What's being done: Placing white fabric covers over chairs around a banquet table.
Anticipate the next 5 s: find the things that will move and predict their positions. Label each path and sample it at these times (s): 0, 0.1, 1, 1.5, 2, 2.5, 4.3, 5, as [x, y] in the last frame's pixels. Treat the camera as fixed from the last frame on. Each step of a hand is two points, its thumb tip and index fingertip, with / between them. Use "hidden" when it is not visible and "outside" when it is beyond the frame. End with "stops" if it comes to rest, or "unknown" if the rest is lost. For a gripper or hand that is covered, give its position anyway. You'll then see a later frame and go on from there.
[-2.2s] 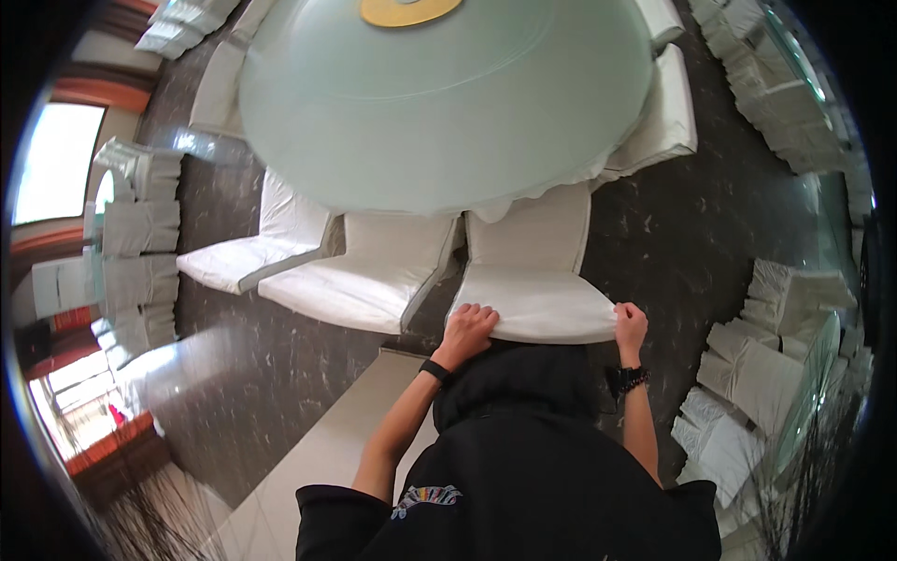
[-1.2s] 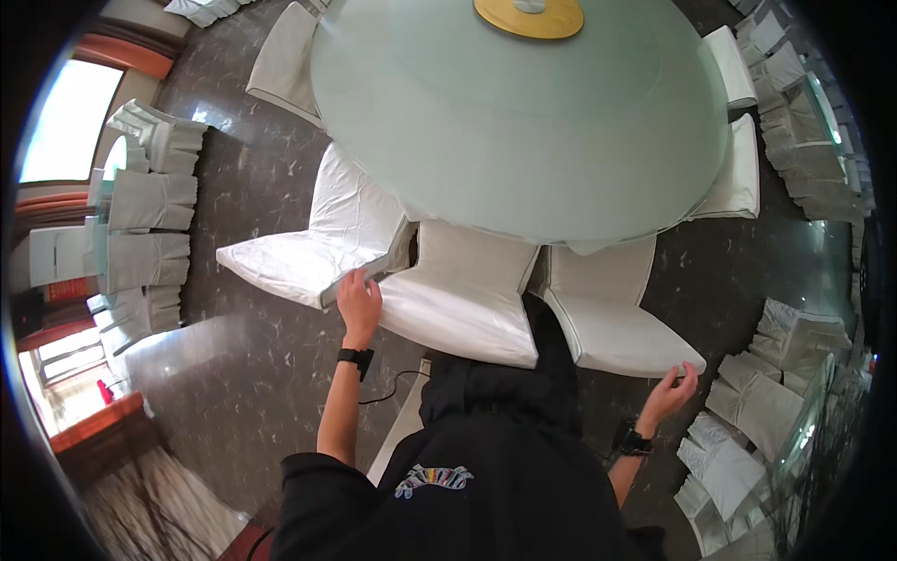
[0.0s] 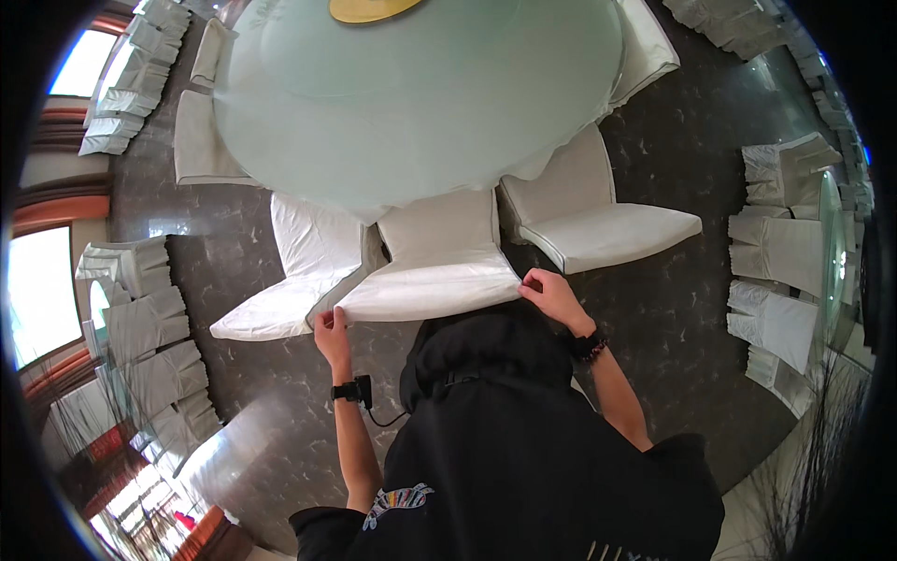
white fabric chair cover: [437, 264] [435, 264] [434, 264] [444, 263] [436, 282] [452, 320] [464, 377] [460, 367]
left hand: [336, 304]/[334, 308] [333, 307]/[333, 309] [351, 292]/[343, 285] [372, 287]/[380, 291] [364, 294]/[374, 298] [385, 285]/[388, 273] [391, 297]/[395, 294] [382, 315]/[387, 314]
right hand: [519, 285]/[528, 284] [518, 286]/[528, 283] [514, 275]/[513, 264] [523, 272]/[515, 268] [513, 280]/[506, 267] [498, 258]/[510, 255] unknown

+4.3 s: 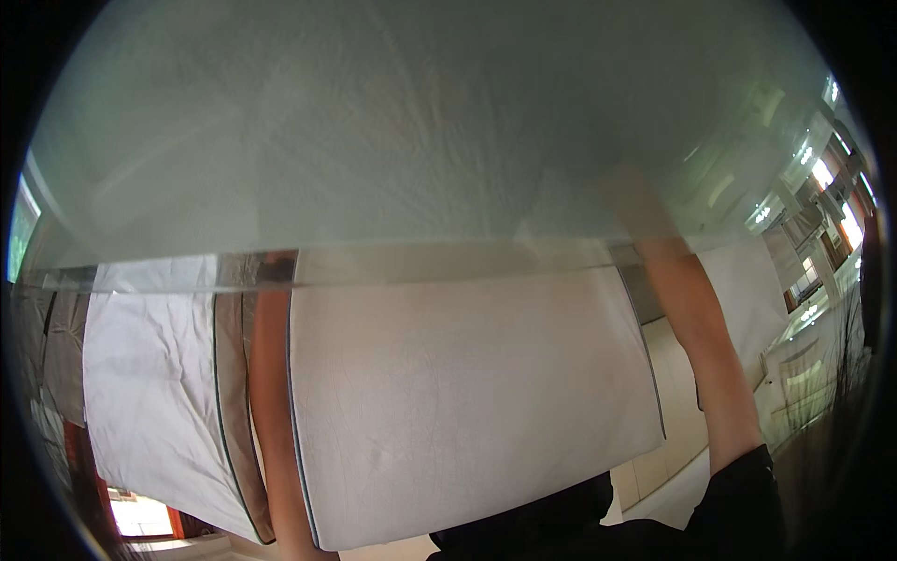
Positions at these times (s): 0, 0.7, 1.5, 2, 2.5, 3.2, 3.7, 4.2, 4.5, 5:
white fabric chair cover: [469, 386] [443, 335] [417, 243] [433, 216] [431, 199] [414, 347] stops
wrinkled white chair cover: [161, 386] [161, 386] [161, 386] [161, 386] [161, 386] [161, 386] [108, 370] [116, 376] [114, 385] [108, 344]
left hand: [321, 255]/[325, 236] [311, 299]/[316, 280] [275, 439]/[313, 399] [294, 434]/[304, 384] [289, 450]/[285, 404] [105, 444]/[94, 435] [94, 425]/[92, 404] [91, 411]/[91, 400] [90, 416]/[86, 406] [84, 386]/[87, 379]

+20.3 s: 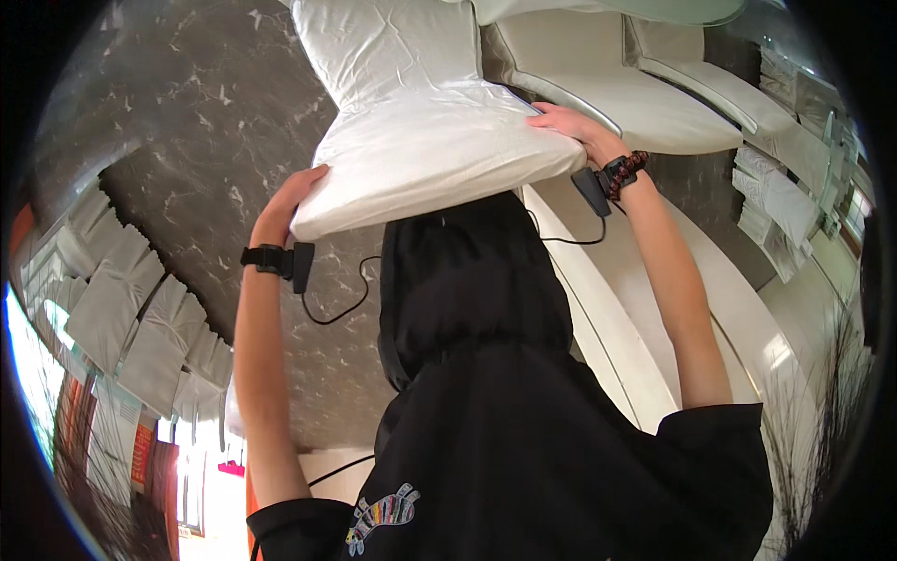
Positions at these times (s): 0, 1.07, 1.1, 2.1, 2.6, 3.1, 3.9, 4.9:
wrinkled white chair cover: [421, 119] [439, 195] [437, 197] [445, 222] [449, 226] [448, 221] [449, 213] [428, 134]
left hand: [329, 163]/[336, 174] [349, 133]/[341, 157] [348, 133]/[340, 157] [350, 120]/[349, 135] [358, 122]/[353, 134] [349, 129]/[346, 134] [348, 131]/[343, 137] [317, 87]/[325, 106]
right hand: [529, 116]/[531, 104] [474, 103]/[494, 97] [471, 103]/[492, 100] [471, 93]/[478, 107] [484, 102]/[486, 104] [466, 92]/[475, 96] [470, 94]/[479, 102] [438, 73]/[455, 69]

